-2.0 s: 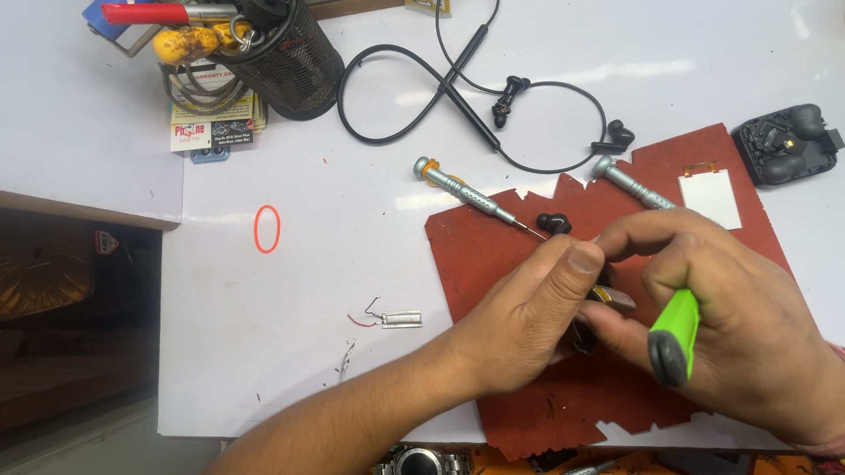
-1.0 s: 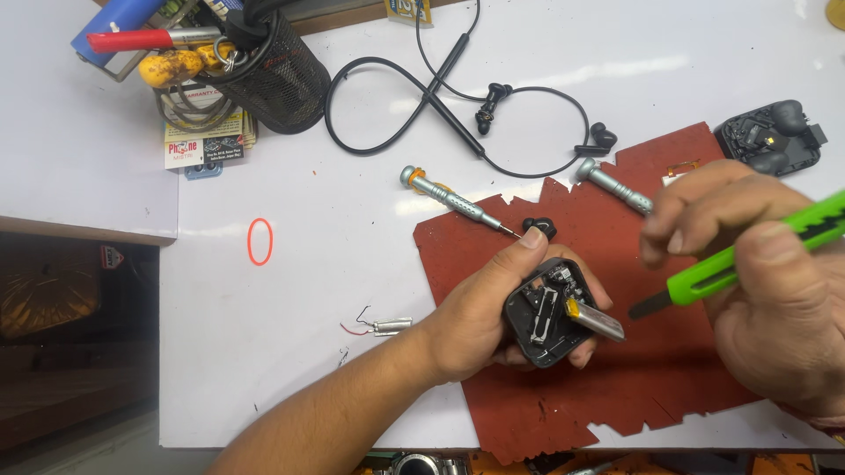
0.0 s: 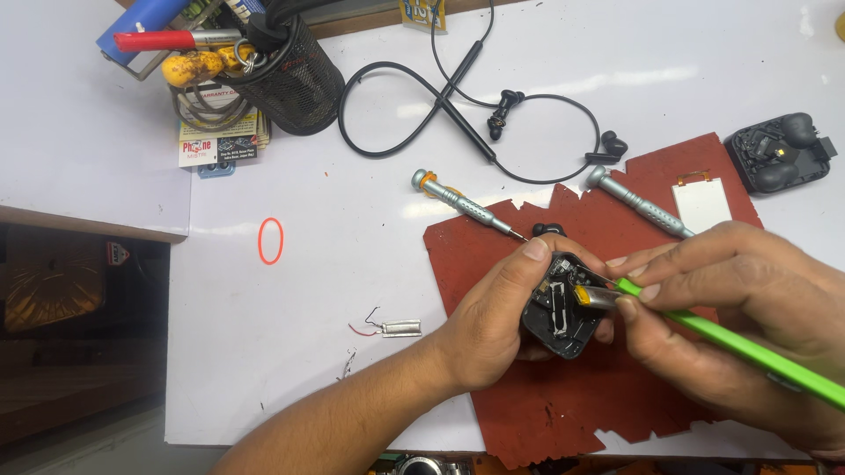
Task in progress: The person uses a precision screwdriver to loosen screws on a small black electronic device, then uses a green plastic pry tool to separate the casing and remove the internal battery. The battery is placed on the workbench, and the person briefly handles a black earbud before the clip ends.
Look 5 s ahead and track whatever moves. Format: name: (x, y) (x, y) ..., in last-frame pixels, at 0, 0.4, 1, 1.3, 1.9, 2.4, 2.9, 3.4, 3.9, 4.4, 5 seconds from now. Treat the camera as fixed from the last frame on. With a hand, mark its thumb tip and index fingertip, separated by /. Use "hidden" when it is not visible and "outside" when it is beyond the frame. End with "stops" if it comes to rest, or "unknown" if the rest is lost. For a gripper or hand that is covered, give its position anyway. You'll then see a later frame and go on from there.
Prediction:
black earbud case bottom shell: (564, 306) (565, 305) (561, 305) (553, 300) (548, 299) (547, 292) (548, 292) (556, 291) (551, 294) (542, 267) (553, 290)
green utility knife: (726, 340) (727, 342) (725, 348) (735, 346) (708, 377) (718, 374) (732, 286) (733, 283) (731, 260) (751, 343) (685, 344)
silver battery with attached circuit board: (594, 297) (593, 293) (589, 292) (588, 287) (576, 288) (573, 281) (579, 281) (582, 282) (582, 285) (569, 257) (579, 248)
left hand: (535, 238)/(601, 278) (532, 242)/(598, 274) (528, 243)/(594, 274) (516, 242)/(588, 268) (507, 252)/(583, 260) (503, 243)/(581, 251) (504, 238)/(587, 245) (518, 236)/(592, 247) (516, 233)/(590, 238) (505, 211)/(578, 232) (528, 218)/(592, 277)
right hand: (629, 309)/(648, 289) (623, 312)/(645, 291) (626, 317)/(639, 288) (630, 304)/(649, 282) (619, 329)/(618, 297) (624, 321)/(611, 291) (634, 283)/(630, 265) (624, 285)/(628, 266) (619, 271)/(622, 261) (638, 288)/(644, 264) (600, 266)/(605, 226)

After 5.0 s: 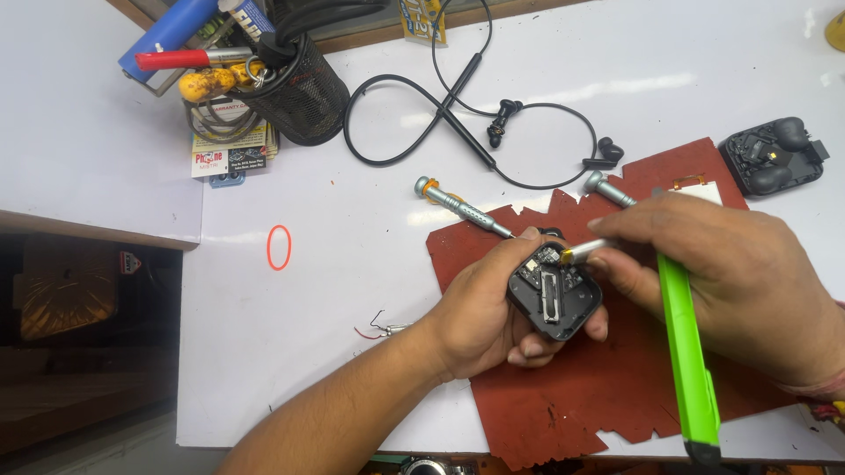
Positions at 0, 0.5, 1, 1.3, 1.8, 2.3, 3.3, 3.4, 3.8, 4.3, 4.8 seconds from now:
black earbud case bottom shell: (554, 293) (559, 306) (568, 317) (570, 320) (568, 327) (568, 333) (547, 291) (551, 297) (551, 289) (561, 284) (548, 300)
green utility knife: (687, 346) (678, 352) (653, 387) (652, 389) (674, 389) (753, 270) (758, 318) (759, 321) (750, 324) (721, 382) (726, 357)
silver battery with attached circuit board: (580, 252) (591, 288) (585, 296) (581, 294) (588, 304) (600, 325) (578, 282) (582, 288) (583, 276) (582, 267) (581, 289)
left hand: (529, 223)/(593, 280) (543, 236)/(598, 300) (551, 248)/(588, 299) (551, 251)/(596, 296) (551, 254)/(599, 300) (548, 263)/(598, 308) (525, 222)/(587, 273) (529, 226)/(589, 278) (527, 220)/(594, 264) (526, 226)/(596, 256) (527, 232)/(600, 274)
right hand: (601, 269)/(605, 230) (600, 321)/(594, 268) (596, 330)/(576, 269) (622, 319)/(585, 271) (603, 335)/(606, 295) (811, 234)/(684, 252) (668, 305)/(683, 291) (672, 302)/(683, 286) (656, 295)/(680, 281) (599, 346)/(610, 325) (619, 330)/(626, 301)

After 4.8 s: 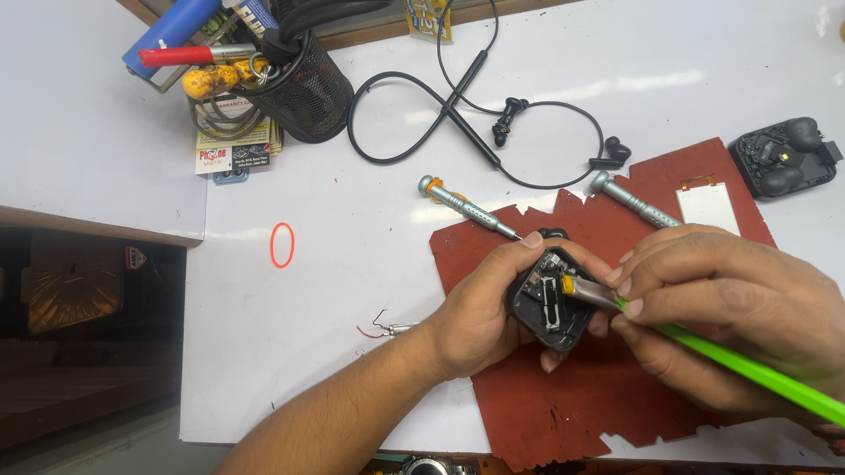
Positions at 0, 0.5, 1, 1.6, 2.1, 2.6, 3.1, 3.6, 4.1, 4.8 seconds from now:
black earbud case bottom shell: (552, 301) (550, 305) (552, 311) (550, 325) (551, 326) (553, 325) (554, 325) (555, 317) (551, 326) (555, 331)
green utility knife: (733, 362) (733, 347) (733, 374) (736, 368) (732, 335) (730, 328) (722, 318) (722, 351) (730, 333) (728, 335)
silver battery with attached circuit board: (585, 290) (584, 300) (584, 307) (587, 323) (588, 325) (587, 322) (585, 321) (581, 313) (587, 326) (590, 331)
left hand: (531, 232)/(605, 275) (536, 233)/(613, 273) (542, 243)/(614, 287) (555, 262)/(614, 312) (555, 265)/(617, 309) (557, 262)/(615, 313) (559, 262)/(621, 305) (551, 247)/(606, 309) (556, 256)/(623, 302) (555, 265)/(610, 322)
right hand: (624, 332)/(631, 303) (627, 316)/(640, 288) (608, 338)/(617, 308) (617, 347)/(622, 322) (638, 337)/(629, 312) (635, 334)/(617, 309) (632, 328)/(616, 304) (645, 334)/(608, 311) (641, 331)/(626, 310) (630, 337)/(604, 316)

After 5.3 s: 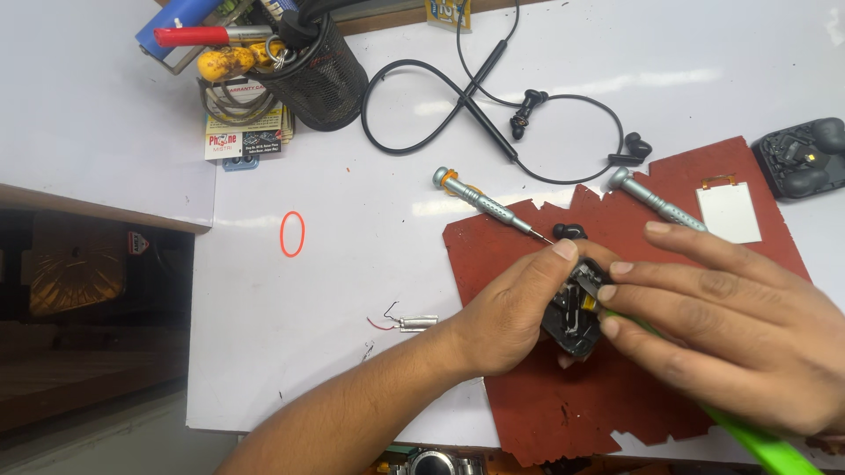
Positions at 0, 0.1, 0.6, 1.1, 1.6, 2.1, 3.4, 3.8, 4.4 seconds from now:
green utility knife: (720, 412) (708, 423) (681, 423) (730, 408) (694, 381) (651, 372) (688, 365) (711, 364) (668, 368)
silver battery with attached circuit board: (590, 300) (588, 297) (592, 283) (593, 292) (596, 292) hidden (594, 298) (602, 315) (607, 304)
left hand: (563, 240)/(624, 282) (561, 238)/(619, 281) (558, 232)/(618, 278) (554, 230)/(620, 278) (558, 240)/(615, 278) (573, 257)/(638, 276) (547, 240)/(620, 278) (553, 238)/(620, 306) (555, 246)/(636, 274)
right hand: (645, 354)/(609, 319) (635, 360)/(606, 319) (614, 362)/(592, 322) (651, 352)/(619, 312) (617, 335)/(609, 279) (590, 337)/(600, 274) (605, 326)/(623, 282) (622, 309)/(626, 274) (624, 342)/(638, 300)

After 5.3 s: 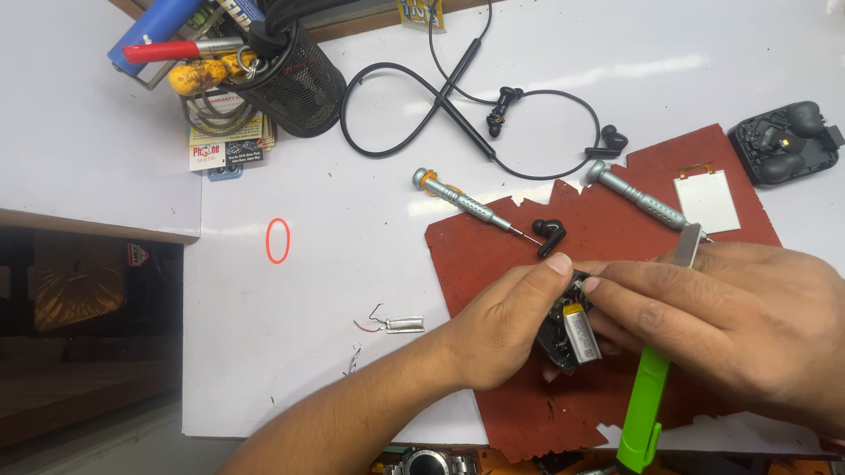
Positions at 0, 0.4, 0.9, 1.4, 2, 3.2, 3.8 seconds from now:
black earbud case bottom shell: (565, 327) (570, 320) (572, 319) (548, 307) (551, 293) (547, 298) (548, 286)
green utility knife: (652, 376) (647, 379) (650, 375) (749, 258) (723, 323) (722, 250) (766, 279)
silver battery with attached circuit board: (578, 326) (581, 324) (579, 324) (550, 312) (556, 297) (547, 307) (549, 292)
left hand: (556, 254)/(627, 277) (558, 248)/(631, 278) (562, 246)/(638, 282) (529, 231)/(618, 255) (517, 232)/(610, 224) (512, 224)/(607, 230) (509, 207)/(605, 223)
right hand: (609, 341)/(595, 287) (614, 349)/(618, 306) (627, 351)/(600, 311) (723, 274)/(678, 257) (630, 297)/(637, 270) (627, 269)/(620, 265) (691, 243)/(674, 279)

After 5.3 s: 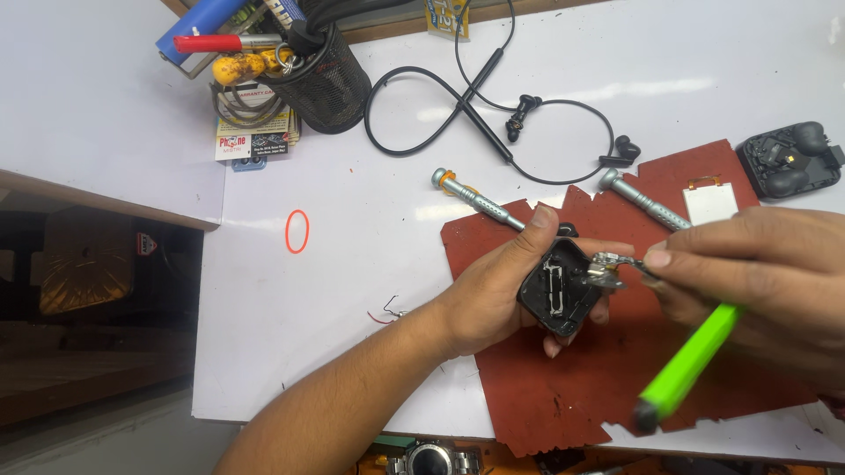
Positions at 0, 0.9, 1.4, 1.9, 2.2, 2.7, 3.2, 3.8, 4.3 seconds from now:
black earbud case bottom shell: (560, 288) (542, 264) (528, 249) (513, 230) (509, 222) (503, 220) (436, 168) (397, 191) (406, 199)
green utility knife: (693, 354) (716, 186) (750, 163) (707, 215) (640, 306) (603, 360) (593, 352) (667, 257) (667, 236)
silver battery with attached circuit board: (606, 270) (607, 270) (620, 253) (618, 248) (598, 275) (575, 306) (574, 310) (615, 287) (632, 280)
left hand: (536, 204)/(628, 257) (511, 183)/(607, 225) (505, 173)/(586, 206) (486, 160)/(559, 185) (482, 151)/(549, 183) (494, 159)/(520, 182) (418, 124)/(435, 133) (388, 144)/(387, 156) (411, 133)/(400, 134)
right hand: (661, 294)/(643, 253) (644, 258)/(631, 265) (662, 242)/(645, 246) (664, 252)/(654, 235) (633, 305)/(626, 280) (635, 361)/(604, 323) (627, 355)/(597, 319) (654, 301)/(624, 276) (687, 270)/(634, 259)

